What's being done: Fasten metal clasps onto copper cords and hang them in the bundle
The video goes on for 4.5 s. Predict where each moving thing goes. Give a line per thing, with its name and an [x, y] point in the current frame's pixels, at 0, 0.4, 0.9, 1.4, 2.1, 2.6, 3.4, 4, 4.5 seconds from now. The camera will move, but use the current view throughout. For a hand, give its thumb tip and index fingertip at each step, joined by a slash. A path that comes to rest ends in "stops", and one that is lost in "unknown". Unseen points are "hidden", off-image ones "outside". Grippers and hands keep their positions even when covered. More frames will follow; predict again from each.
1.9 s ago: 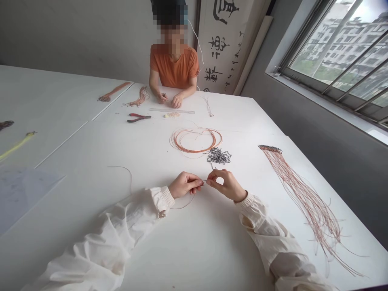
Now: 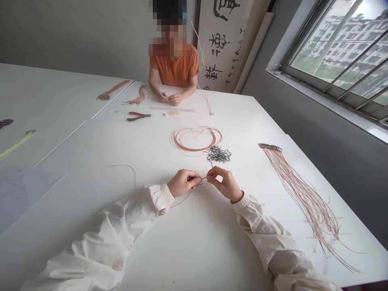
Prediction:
thin copper cord: [176, 205] [175, 204] [149, 191] [218, 195] [189, 245] [185, 242] [189, 240] stops
small dark metal hook clasp: [201, 180] [201, 178] [212, 167] [222, 157] [193, 177] [197, 183] [198, 191] stops
left hand: [204, 180]/[202, 184] [202, 176]/[202, 182] [216, 192]/[221, 198] [218, 290]/outside [192, 179]/[198, 182] [197, 185]/[200, 187] [199, 192]/[199, 196] [197, 192]/[197, 198] [195, 192]/[198, 198]
right hand: [208, 178]/[208, 178] [210, 175]/[210, 177] [204, 175]/[191, 183] [224, 160]/[222, 155] [200, 194]/[198, 188] [204, 184]/[204, 185] [201, 190]/[201, 192] stops

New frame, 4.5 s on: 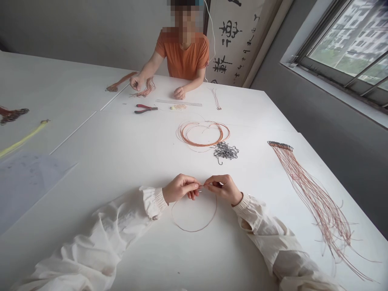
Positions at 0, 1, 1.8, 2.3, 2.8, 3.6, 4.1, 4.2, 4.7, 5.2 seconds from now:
thin copper cord: [194, 231] [195, 237] [195, 237] [196, 244] [196, 245] [200, 237] [202, 232] stops
small dark metal hook clasp: [201, 188] [201, 188] [200, 190] [199, 191] [200, 190] [200, 184] [199, 178] [199, 180] [203, 187] [199, 178]
left hand: [201, 186]/[203, 192] [200, 191]/[201, 195] [198, 190]/[199, 196] [197, 190]/[200, 195] [199, 196]/[201, 195] [200, 185]/[198, 193] [198, 179]/[198, 185] [198, 181]/[198, 187] [201, 189]/[200, 197] [198, 179]/[199, 184]

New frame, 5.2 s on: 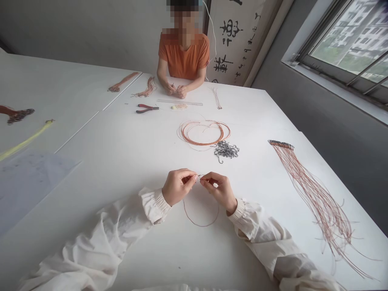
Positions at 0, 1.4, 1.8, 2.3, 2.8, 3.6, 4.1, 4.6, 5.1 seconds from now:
thin copper cord: [202, 226] [202, 220] [200, 220] [203, 217] [203, 217] [203, 214] [205, 222] [203, 212] [206, 218]
small dark metal hook clasp: [199, 176] [199, 177] [200, 179] [199, 175] [200, 184] [198, 178] [202, 186] [199, 179] [202, 186]
left hand: [198, 177]/[199, 182] [200, 179]/[201, 184] [199, 177]/[201, 185] [199, 177]/[199, 182] [200, 182]/[199, 190] [196, 177]/[197, 183] [202, 185]/[202, 192] [198, 178]/[199, 185] [203, 185]/[203, 191]

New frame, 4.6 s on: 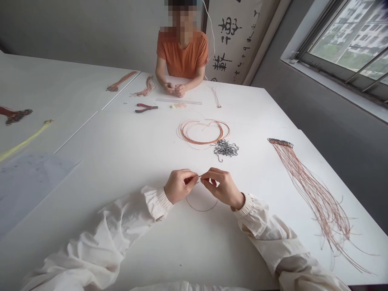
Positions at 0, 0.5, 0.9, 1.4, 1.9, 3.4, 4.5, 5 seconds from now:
small dark metal hook clasp: [199, 179] [202, 185] [198, 178] [204, 186] [198, 176] [198, 176] [197, 177] [204, 187]
left hand: [198, 178]/[199, 184] [203, 184]/[204, 190] [199, 177]/[199, 182] [203, 185]/[204, 192] [198, 176]/[200, 179] [197, 176]/[198, 183] [196, 176]/[196, 184] [203, 186]/[203, 194]

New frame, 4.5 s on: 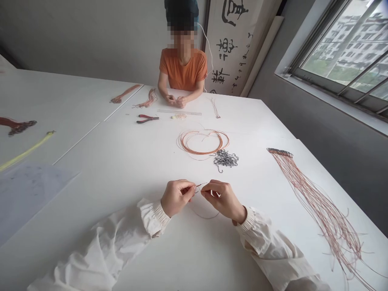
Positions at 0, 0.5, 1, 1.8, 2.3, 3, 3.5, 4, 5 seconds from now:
thin copper cord: [207, 218] [211, 222] [196, 211] [203, 193] [205, 196] [206, 185] [237, 158] [243, 188] [204, 242]
small dark metal hook clasp: [198, 188] [205, 199] [190, 169] [200, 183] [200, 191] [196, 185] [181, 167] [187, 175] [201, 193]
left hand: [197, 187]/[197, 196] [204, 198]/[204, 207] [189, 171]/[190, 176] [199, 184]/[198, 190] [198, 183]/[202, 191] [197, 187]/[196, 197] [178, 166]/[180, 174] [185, 175]/[186, 184] [198, 193]/[205, 201]
right hand: [204, 193]/[201, 196] [207, 191]/[206, 194] [207, 192]/[207, 195] [210, 187]/[207, 182] [207, 190]/[207, 194] [216, 185]/[217, 188] [296, 153]/[299, 155] [335, 180]/[328, 189] [204, 196]/[208, 200]

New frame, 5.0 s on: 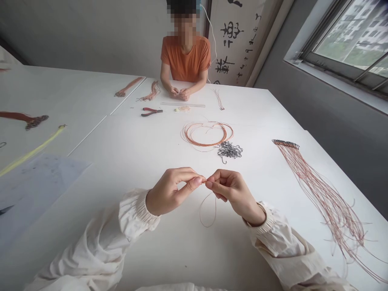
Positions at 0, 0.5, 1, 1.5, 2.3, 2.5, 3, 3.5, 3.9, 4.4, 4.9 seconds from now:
thin copper cord: [207, 225] [207, 226] [208, 225] [206, 224] [202, 222] [203, 222] [206, 223] [212, 224] [209, 224] [212, 224] [216, 226]
left hand: [201, 181]/[208, 188] [199, 184]/[209, 181] [200, 184]/[205, 185] [200, 181]/[205, 174] [199, 179]/[206, 180] [199, 179]/[205, 178] [199, 181]/[203, 183] [203, 185]/[206, 192] [199, 181]/[202, 187] [199, 182]/[204, 187] [201, 186]/[206, 191]
right hand: [208, 184]/[211, 188] [207, 182]/[211, 188] [204, 189]/[207, 192] [208, 181]/[210, 187] [209, 184]/[209, 185] [210, 183]/[210, 186] [211, 189]/[216, 194] [209, 185]/[209, 192] [212, 185]/[211, 189] [213, 189]/[213, 193] [210, 187]/[210, 193]

